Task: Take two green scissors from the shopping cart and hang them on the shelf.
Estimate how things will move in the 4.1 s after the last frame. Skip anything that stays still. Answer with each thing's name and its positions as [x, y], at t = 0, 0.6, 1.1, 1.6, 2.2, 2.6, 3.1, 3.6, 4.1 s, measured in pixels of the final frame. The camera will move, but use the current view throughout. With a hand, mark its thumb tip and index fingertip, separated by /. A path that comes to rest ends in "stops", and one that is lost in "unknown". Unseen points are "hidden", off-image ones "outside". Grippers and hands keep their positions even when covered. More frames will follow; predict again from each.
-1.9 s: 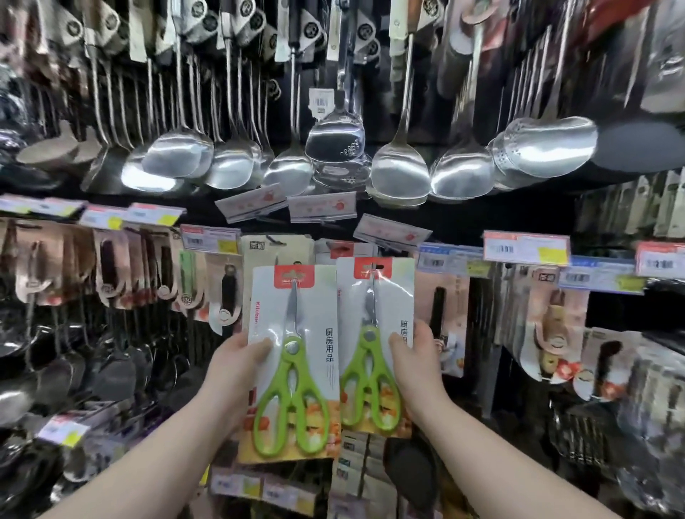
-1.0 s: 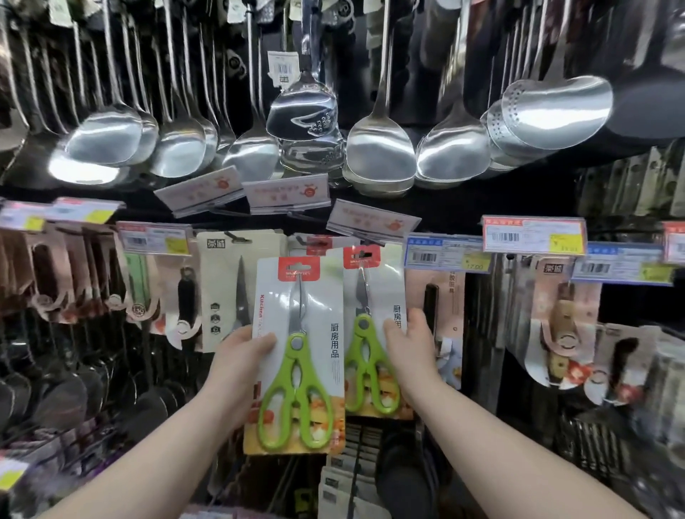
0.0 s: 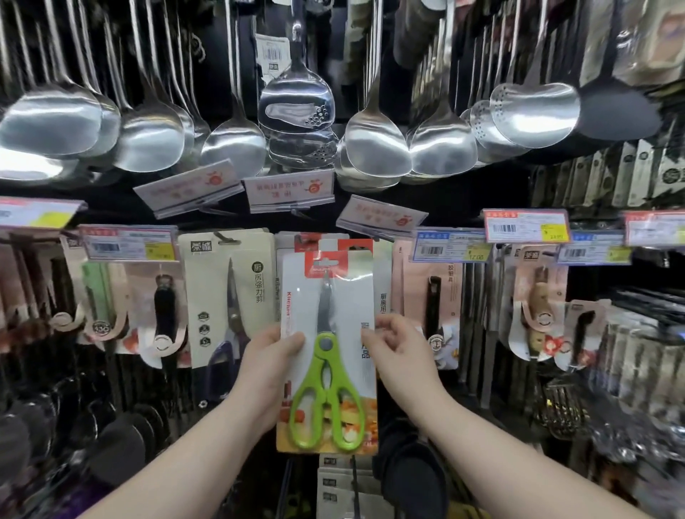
green scissors pack: [327, 351] [360, 333] [357, 318] [354, 311] stops
left hand: [302, 339]/[314, 333] [334, 321]/[343, 315] [336, 305]/[329, 299] [339, 318]/[316, 282] [392, 430]/[377, 348] outside unknown
right hand: [362, 324]/[362, 322] [392, 313]/[393, 312] [389, 303]/[389, 309] [381, 320]/[383, 297] [439, 430]/[454, 372] outside unknown

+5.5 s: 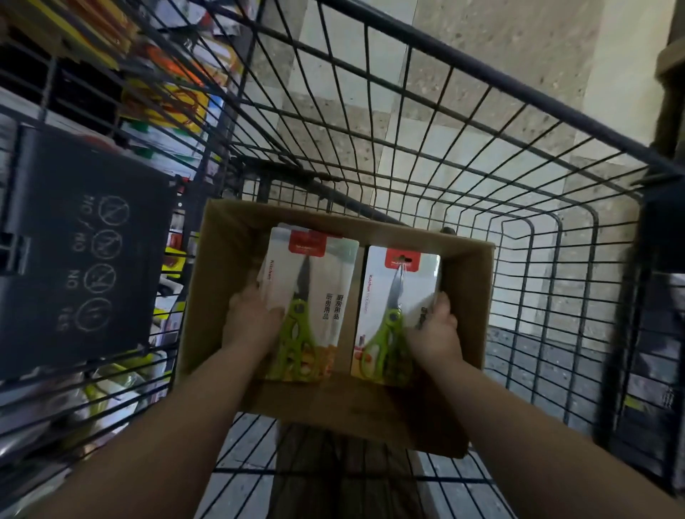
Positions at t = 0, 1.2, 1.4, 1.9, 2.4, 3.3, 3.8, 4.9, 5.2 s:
green scissors pack: [394, 316] [331, 294] [67, 390] hidden hidden hidden hidden hidden hidden
green scissors pack: [304, 305] [91, 371] outside hidden hidden hidden hidden hidden hidden
left hand: [281, 306]/[260, 285] outside/[27, 368] outside unknown
right hand: [404, 319]/[438, 289] [389, 259]/[373, 230] [235, 266]/[211, 169] unknown

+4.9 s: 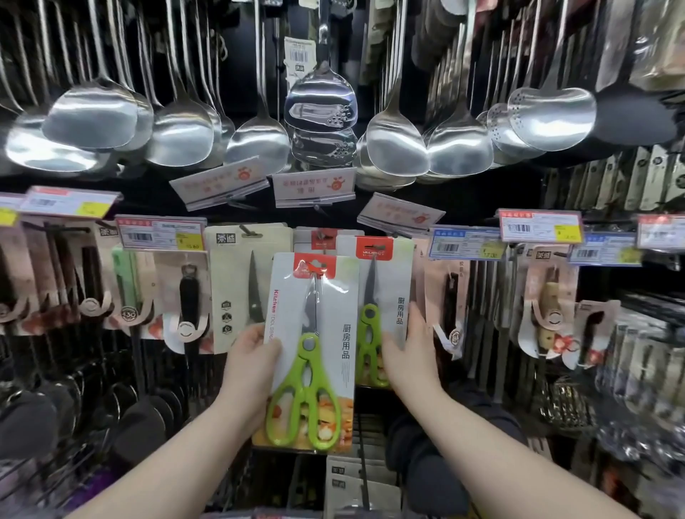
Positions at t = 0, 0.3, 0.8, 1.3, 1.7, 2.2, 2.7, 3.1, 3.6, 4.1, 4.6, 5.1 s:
green scissors pack: [380, 312] [398, 290] hidden hidden hidden hidden hidden hidden hidden hidden hidden hidden
green scissors pack: [310, 350] [343, 342] [376, 327] [378, 322] [377, 323] [372, 313] stops
left hand: [278, 347]/[289, 328] [312, 337]/[317, 320] [346, 321]/[356, 311] [345, 320]/[356, 308] [350, 314]/[355, 306] [345, 313]/[334, 310] [364, 372]/[350, 313] [456, 488]/[440, 389] unknown
right hand: [385, 330]/[400, 303] [376, 334]/[373, 334] [409, 315]/[405, 314] [409, 313]/[405, 313] [410, 308]/[409, 311] [409, 312]/[408, 320] [411, 374]/[424, 335] outside/[561, 460] unknown

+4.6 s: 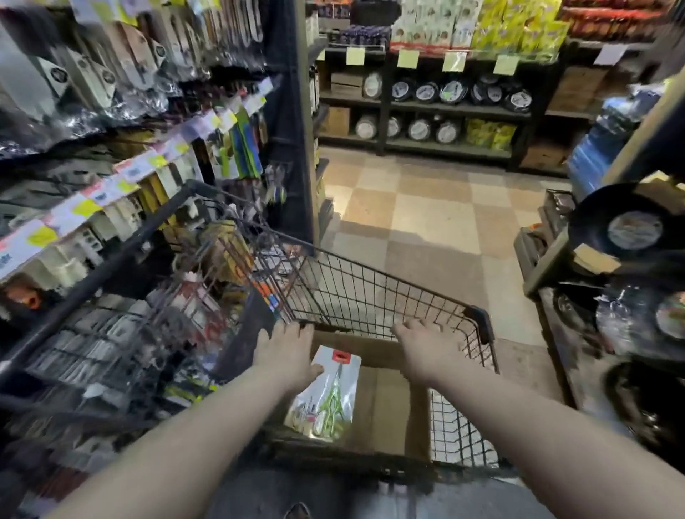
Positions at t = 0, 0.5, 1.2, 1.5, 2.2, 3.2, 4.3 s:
green scissors pack: [330, 394] [330, 394] [330, 394] [335, 395] [357, 400] [350, 329] outside
green scissors pack: hidden hidden hidden hidden [326, 389] [301, 338] outside
left hand: [326, 359]/[309, 315] [314, 357]/[306, 329] [314, 390]/[311, 382] [312, 387]/[310, 386] [323, 388]/[316, 388] [289, 336]/[291, 339] outside
right hand: [402, 357]/[394, 328] [361, 360]/[365, 344] [347, 389]/[354, 382] [347, 392]/[356, 393] [372, 397]/[371, 398] [365, 321]/[360, 320] [15, 447]/outside

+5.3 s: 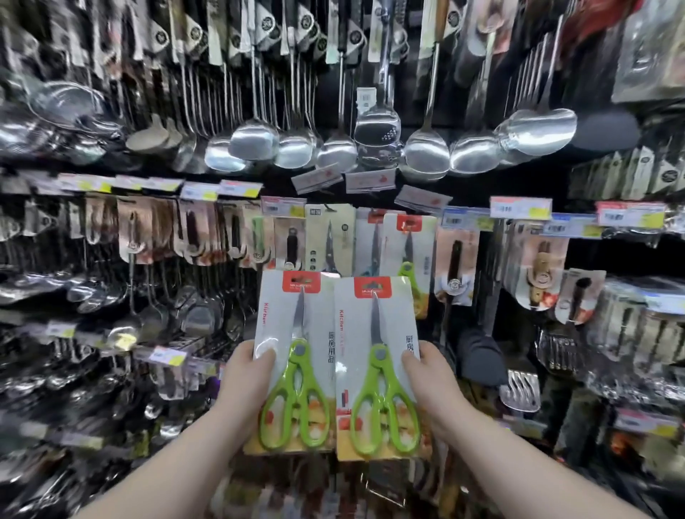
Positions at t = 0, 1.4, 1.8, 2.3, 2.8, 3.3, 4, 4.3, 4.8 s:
green scissors pack: [378, 366] [413, 275] [409, 272] [410, 269] hidden hidden hidden hidden hidden
green scissors pack: [296, 361] [344, 275] [346, 273] [358, 279] [400, 276] [399, 277] [407, 274] [409, 270] [402, 265]
left hand: [275, 348]/[282, 352] [329, 272]/[335, 268] [329, 274]/[342, 265] [344, 277]/[351, 272] [382, 274]/[388, 266] [380, 276]/[388, 270] [393, 270]/[396, 269] [391, 265]/[388, 269] [387, 271]/[378, 250]
right hand: [405, 353]/[394, 348] [431, 268]/[427, 264] [429, 265]/[428, 263] [423, 272]/[427, 267] [422, 266]/[420, 266] [422, 267]/[419, 269] [429, 263]/[428, 267] [428, 260]/[435, 261] [430, 264]/[443, 260]

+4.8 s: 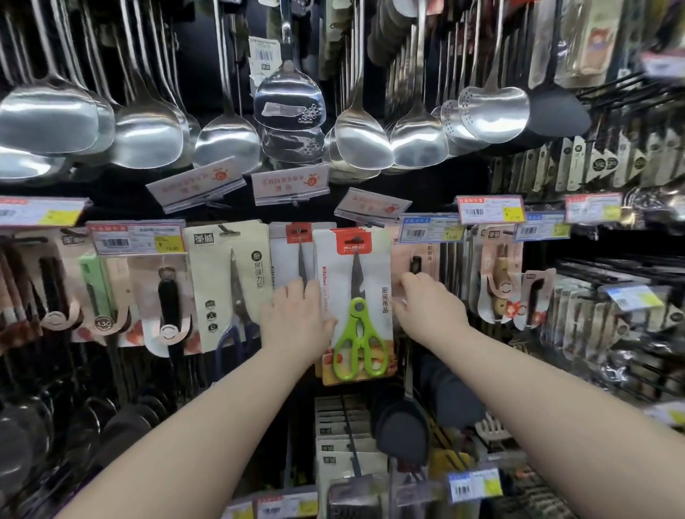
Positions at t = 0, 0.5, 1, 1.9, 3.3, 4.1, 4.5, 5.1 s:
left hand: [333, 313]/[313, 284] [407, 399]/[392, 336] outside/[622, 500] unknown
right hand: [391, 294]/[403, 285] [457, 395]/[467, 355] outside unknown

